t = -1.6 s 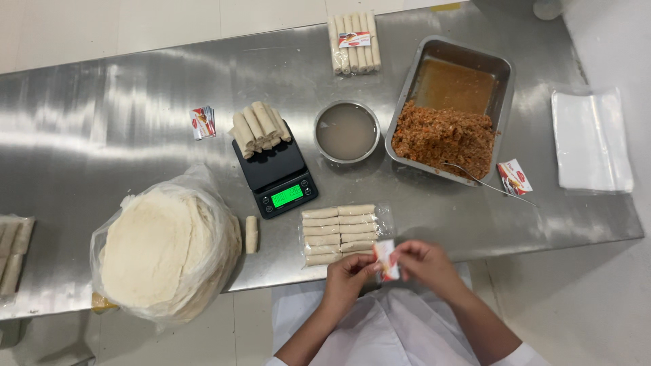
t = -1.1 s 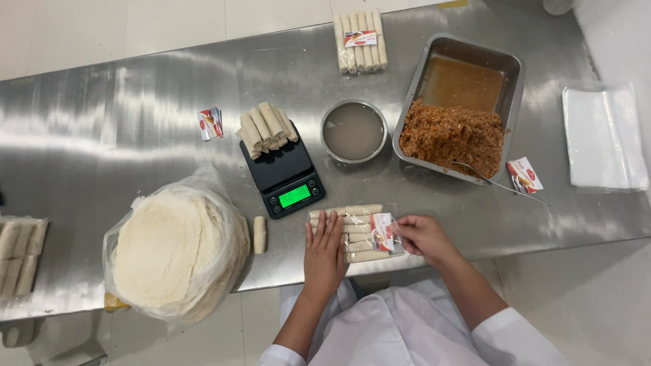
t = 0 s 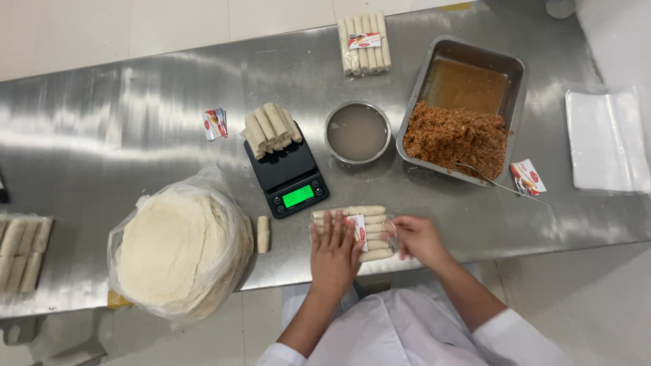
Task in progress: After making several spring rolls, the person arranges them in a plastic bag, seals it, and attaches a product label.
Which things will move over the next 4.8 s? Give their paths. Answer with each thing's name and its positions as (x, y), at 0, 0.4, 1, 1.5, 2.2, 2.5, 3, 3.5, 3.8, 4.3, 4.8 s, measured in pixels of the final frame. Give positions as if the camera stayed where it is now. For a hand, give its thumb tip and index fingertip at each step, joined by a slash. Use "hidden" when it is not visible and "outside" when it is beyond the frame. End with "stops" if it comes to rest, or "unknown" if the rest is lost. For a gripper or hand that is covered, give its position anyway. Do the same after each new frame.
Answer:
filled pack of spring rolls: (352, 235) (368, 244) (372, 251) (360, 138) (366, 36) (366, 41) (368, 42) (366, 38) stops
red and white product label: (357, 232) (376, 243) (372, 255) (357, 133) (366, 31) (365, 38) (367, 38) (366, 34) stops
left hand: (365, 242)/(357, 220) (396, 279)/(400, 254) (326, 239)/(328, 223) (327, 238)/(331, 226) (331, 234)/(333, 227) (330, 233)/(332, 227) (330, 233)/(332, 226) (330, 234)/(332, 227) stops
right hand: (385, 229)/(383, 227) (406, 294)/(404, 280) (396, 282)/(389, 289) (401, 119)/(397, 125) (371, 66)/(363, 66) (371, 74)/(363, 73) (378, 58)/(377, 66) (383, 53)/(373, 58) (382, 57)/(370, 64) (500, 52)/(495, 56) (580, 183)/(590, 177)

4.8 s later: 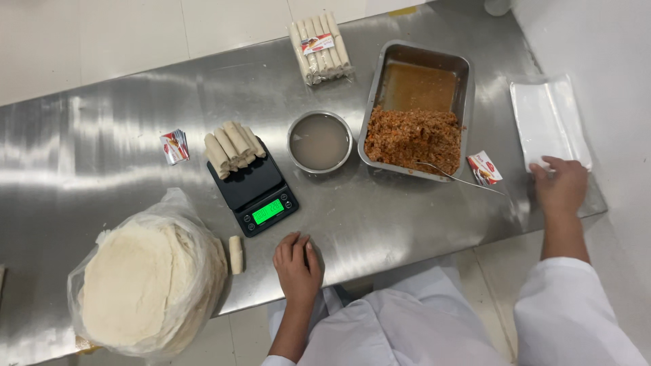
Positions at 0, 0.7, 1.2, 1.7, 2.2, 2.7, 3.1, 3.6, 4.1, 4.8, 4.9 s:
clear plastic bag: (550, 126) (366, 249) (337, 268) (319, 271) (305, 274) (330, 274) (346, 280) (365, 282) (330, 281) (323, 265) (322, 272)
left hand: (308, 247)/(308, 239) (354, 251)/(350, 226) (347, 270)/(347, 256) (342, 266)/(336, 270) (338, 262)/(325, 279) (342, 274)/(335, 269) (364, 286)/(353, 268) (374, 305)/(370, 263) (382, 287)/(378, 291) (384, 306)/(385, 262) (386, 303)/(385, 260)
right hand: (534, 167)/(542, 160) (369, 283)/(369, 282) (351, 254)/(351, 256) (344, 257)/(339, 253) (337, 258)/(326, 253) (375, 264)/(343, 274) (353, 274)/(357, 284) (356, 291)/(345, 273) (351, 292)/(340, 267) (367, 240)/(340, 222) (362, 240)/(335, 223)

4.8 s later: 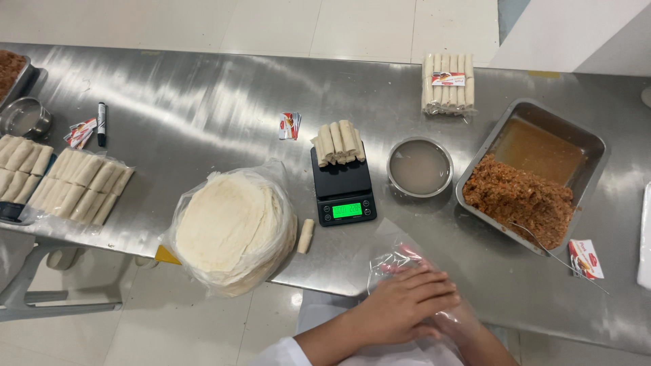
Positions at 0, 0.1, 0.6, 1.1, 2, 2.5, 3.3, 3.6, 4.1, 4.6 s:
clear plastic bag: (412, 274) (409, 280) (406, 285) (410, 283) (392, 270) (359, 256) stops
pile of spring rolls: (339, 142) (339, 142) (339, 142) (339, 142) (339, 142) (339, 142) (346, 139) (427, 238) (465, 265) (456, 264)
left hand: (445, 341)/(457, 300) (444, 339)/(456, 299) (448, 341)/(460, 302) (453, 342)/(465, 312) (399, 295)/(436, 265) (335, 199)/(329, 153) (347, 162)/(339, 116) (416, 256)/(422, 193) (459, 270)/(447, 240) (444, 270)/(434, 245)
right hand: (439, 272)/(412, 246) (435, 271)/(408, 244) (422, 274)/(391, 244) (406, 274)/(399, 239) (413, 281)/(400, 267) (409, 190)/(408, 173) (349, 163)/(345, 115) (422, 261)/(424, 203) (477, 276)/(489, 255) (475, 278)/(481, 260)

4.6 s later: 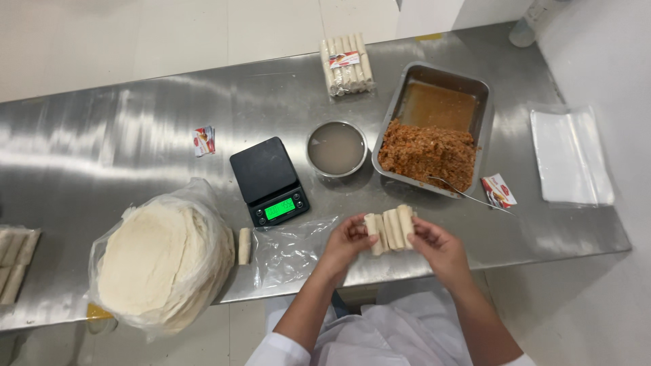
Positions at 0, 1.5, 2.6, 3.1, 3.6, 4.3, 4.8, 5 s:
handful of spring rolls: hidden (358, 257) (345, 249) (360, 260) (339, 246) (355, 257) (348, 298) (344, 315)
left hand: (380, 239)/(369, 218) (369, 248)/(375, 247) (354, 234)/(360, 235) (377, 266)/(374, 261) (348, 235)/(355, 232) (369, 261)/(364, 264) (356, 309)/(368, 295) (351, 328)/(371, 327)
right hand: (410, 237)/(412, 219) (378, 262)/(378, 238) (417, 235)/(424, 220) (383, 266)/(381, 246) (402, 240)/(411, 216) (381, 262)/(379, 244) (367, 299)/(356, 262) (354, 318)/(334, 278)

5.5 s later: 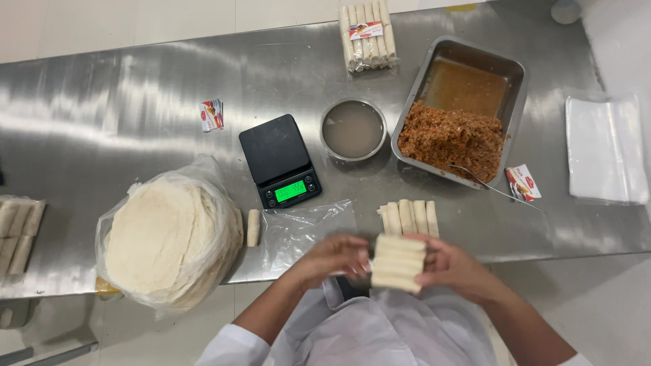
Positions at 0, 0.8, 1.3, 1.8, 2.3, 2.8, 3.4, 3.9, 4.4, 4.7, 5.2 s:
clear plastic bag: (309, 235) (316, 231) (328, 248) (356, 257) (353, 250) (350, 254) (346, 243) (347, 243) (347, 243) (349, 240) (343, 238)
handful of spring rolls: (398, 263) (374, 248) (335, 253) (343, 248) (338, 236) (331, 238) (333, 226) stops
single spring roll: hidden hidden hidden hidden hidden hidden hidden (406, 216) (413, 223) (412, 287) (339, 262)
left hand: (360, 265)/(368, 252) (366, 256)/(364, 242) (381, 265)/(381, 246) (313, 255)/(318, 260) (320, 259)/(327, 270) (372, 285)/(375, 285) (328, 232)/(308, 248) (409, 216)/(410, 204) (417, 218)/(412, 198) (371, 256)/(366, 265) (360, 280)/(363, 278)
right hand: (415, 285)/(401, 241) (374, 276)/(380, 236) (363, 269)/(364, 239) (354, 269)/(363, 227) (366, 266)/(372, 235) (355, 276)/(359, 237) (355, 274)/(340, 262) (433, 250)/(428, 241) (412, 243)/(421, 223) (425, 292)/(419, 281) (354, 274)/(344, 255)

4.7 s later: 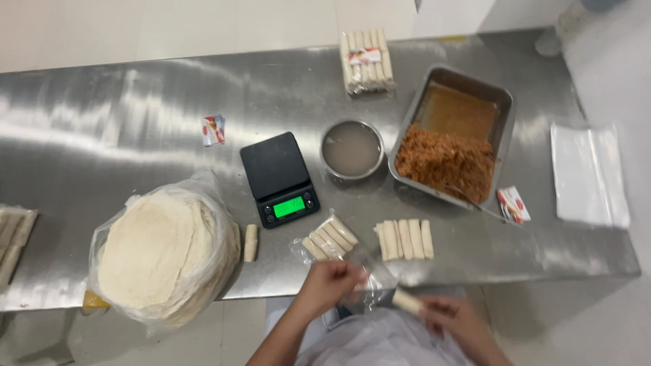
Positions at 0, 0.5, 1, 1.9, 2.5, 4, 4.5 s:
single spring roll: (408, 302) (335, 276) (324, 270) hidden hidden (312, 268) (312, 268)
single spring roll: hidden hidden hidden hidden hidden (436, 235) (408, 237)
left hand: (368, 270)/(363, 279) (356, 294)/(359, 293) (367, 299)/(365, 302) (337, 272)/(346, 247) (337, 269)/(350, 243) (397, 231)/(386, 213) (402, 252)/(405, 235)
right hand: (420, 307)/(414, 296) (350, 288)/(341, 269) (340, 286)/(341, 282) (360, 276)/(358, 254) (355, 271)/(357, 241) (441, 245)/(442, 227) (412, 256)/(414, 236)

